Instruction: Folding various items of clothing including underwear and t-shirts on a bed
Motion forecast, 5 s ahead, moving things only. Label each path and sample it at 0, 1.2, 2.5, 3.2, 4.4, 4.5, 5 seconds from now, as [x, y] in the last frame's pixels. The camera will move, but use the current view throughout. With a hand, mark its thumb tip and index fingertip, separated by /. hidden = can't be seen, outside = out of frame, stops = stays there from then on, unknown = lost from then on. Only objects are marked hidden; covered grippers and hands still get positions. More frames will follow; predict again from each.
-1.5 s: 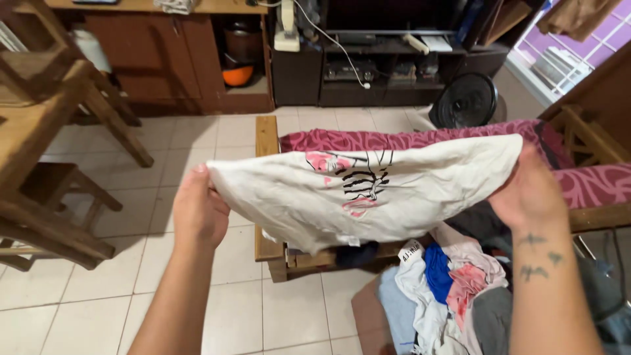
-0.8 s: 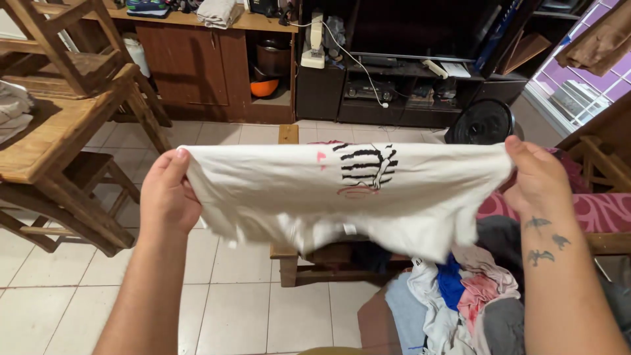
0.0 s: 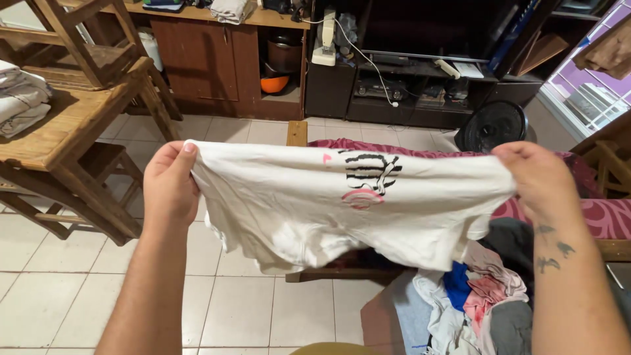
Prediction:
white printed t-shirt: [350, 202] [327, 219] [303, 193] [307, 197] [347, 117] [352, 111] [338, 108]
left hand: [190, 145]/[195, 151] [197, 181]/[197, 166] [179, 162]/[187, 152] [164, 169]/[163, 176] [347, 87]/[351, 79] [349, 83]/[349, 75] [335, 92]/[324, 98]
right hand: [492, 158]/[490, 154] [440, 196]/[432, 201] [461, 198]/[466, 189] [496, 171]/[496, 180] [352, 82]/[350, 82] [350, 78]/[347, 78] [350, 64]/[347, 69]

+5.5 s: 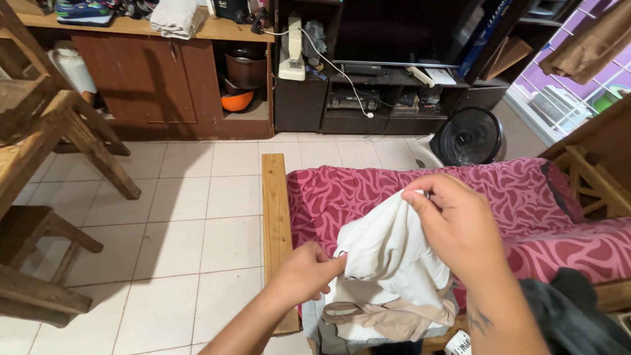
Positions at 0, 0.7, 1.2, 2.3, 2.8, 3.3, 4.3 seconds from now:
white printed t-shirt: [389, 251] [360, 201] [397, 247] [397, 290] [388, 275] [381, 271] [391, 261]
left hand: [349, 257]/[325, 270] [297, 157]/[313, 150] [324, 175]/[337, 185] [343, 271]/[351, 270] [347, 278]/[336, 270] [359, 274]/[330, 275] [390, 313]/[387, 266]
right hand: [409, 195]/[406, 192] [449, 197]/[446, 196] [489, 206]/[480, 202] [477, 305]/[468, 294] [438, 266]/[437, 251] [416, 259]/[429, 259] [441, 268]/[448, 259]

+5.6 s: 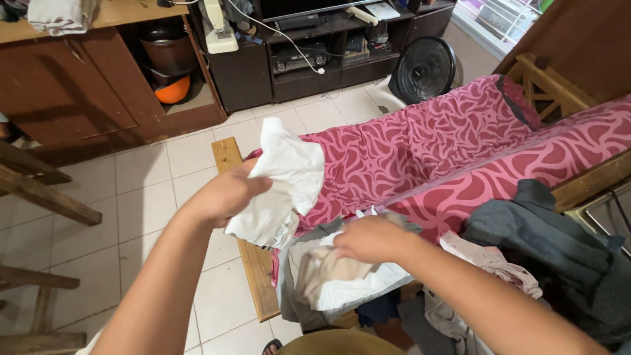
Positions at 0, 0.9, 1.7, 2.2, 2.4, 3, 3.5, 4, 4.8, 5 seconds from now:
white printed t-shirt: [281, 182] [369, 258] [353, 260] [363, 251] stops
pink shorts with red blotches: [493, 264] [493, 264] [493, 264] [493, 264] [493, 264] [493, 264] [493, 264] outside outside outside
left hand: [274, 182]/[278, 160] [320, 256]/[338, 262] [328, 320]/[327, 299] [358, 267]/[350, 233] [351, 265]/[340, 234] [355, 266]/[342, 232] [391, 279]/[393, 237] [387, 279]/[389, 237] [384, 276]/[384, 233] [475, 279]/[466, 220]
right hand: [336, 256]/[338, 250] [399, 248]/[393, 247] [404, 289]/[392, 245] [352, 254]/[358, 218] [351, 253]/[358, 216] [354, 252]/[360, 214] [465, 298]/[473, 289] [505, 303]/[514, 287] [609, 247]/[620, 229] outside/[625, 191]

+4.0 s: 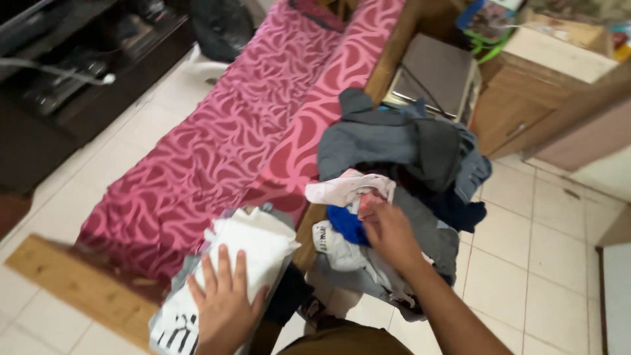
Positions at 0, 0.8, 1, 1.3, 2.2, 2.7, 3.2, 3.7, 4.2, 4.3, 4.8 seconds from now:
pink shorts with red blotches: [363, 195] [379, 165] [334, 164] [231, 192] [116, 349] outside outside outside outside outside outside
left hand: [267, 289]/[240, 251] [268, 281]/[241, 243] [300, 271]/[269, 208] [99, 187]/[134, 173] outside unknown
right hand: [369, 226]/[367, 209] [397, 140]/[396, 118] [380, 115]/[360, 102] [298, 96]/[281, 91] [94, 312]/[85, 295] outside outside/[156, 324] outside/[87, 353] outside outside outside

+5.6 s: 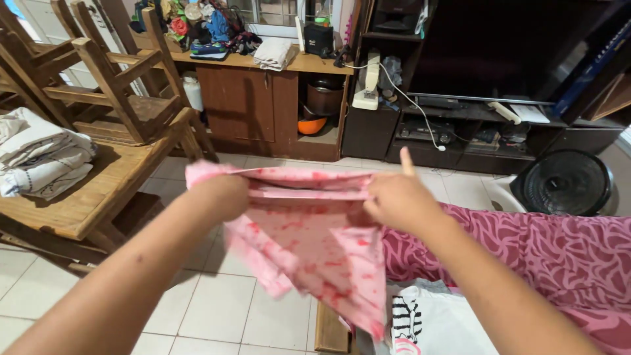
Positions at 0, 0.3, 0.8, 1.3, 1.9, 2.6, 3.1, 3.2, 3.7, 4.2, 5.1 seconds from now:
pink shorts with red blotches: [306, 232] [303, 218] [328, 235] [347, 213] [300, 210] [292, 240] [300, 231] [298, 231] [285, 235] [283, 225] [302, 246]
left hand: [232, 196]/[227, 200] [233, 227]/[228, 228] [253, 208]/[248, 202] [271, 193]/[266, 182] [230, 163]/[229, 165] [201, 213]/[199, 214] [199, 228]/[195, 228] [177, 229]/[173, 228] [155, 207]/[153, 209] [150, 209]/[150, 211] [303, 230]/[305, 222]
right hand: [368, 203]/[374, 203] [375, 192]/[373, 194] [438, 158]/[428, 156] [450, 158]/[442, 153] [403, 201]/[401, 186] [389, 175]/[388, 178] [389, 153]/[383, 160] [393, 150]/[388, 157] [396, 142]/[390, 149] [394, 151]/[389, 161] [307, 221]/[310, 230]

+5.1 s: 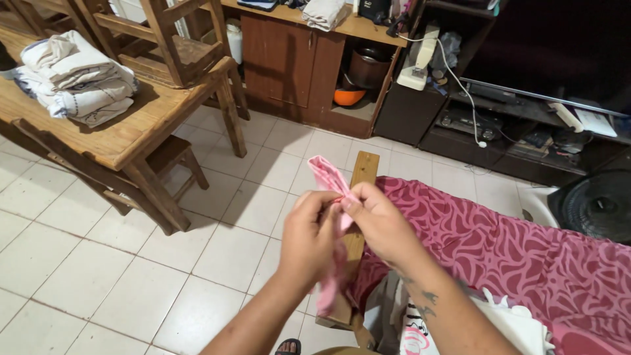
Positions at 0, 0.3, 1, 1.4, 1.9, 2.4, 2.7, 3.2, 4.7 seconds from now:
pink shorts with red blotches: [335, 222] [344, 245] [345, 265] [409, 243] [488, 228] [458, 219] [485, 240] [460, 323] [466, 327]
left hand: [339, 205]/[342, 198] [340, 207]/[344, 200] [365, 234]/[355, 191] [354, 288]/[354, 286] [406, 278]/[401, 264] [356, 169]/[358, 173] [383, 177]/[382, 187] [398, 251]/[409, 265] [386, 284]/[382, 287]
right hand: [345, 197]/[346, 208] [341, 206]/[346, 216] [356, 224]/[358, 235] [475, 168]/[462, 166] [574, 148]/[564, 151] outside outside [576, 331]/[570, 333] [579, 354]/[568, 348]

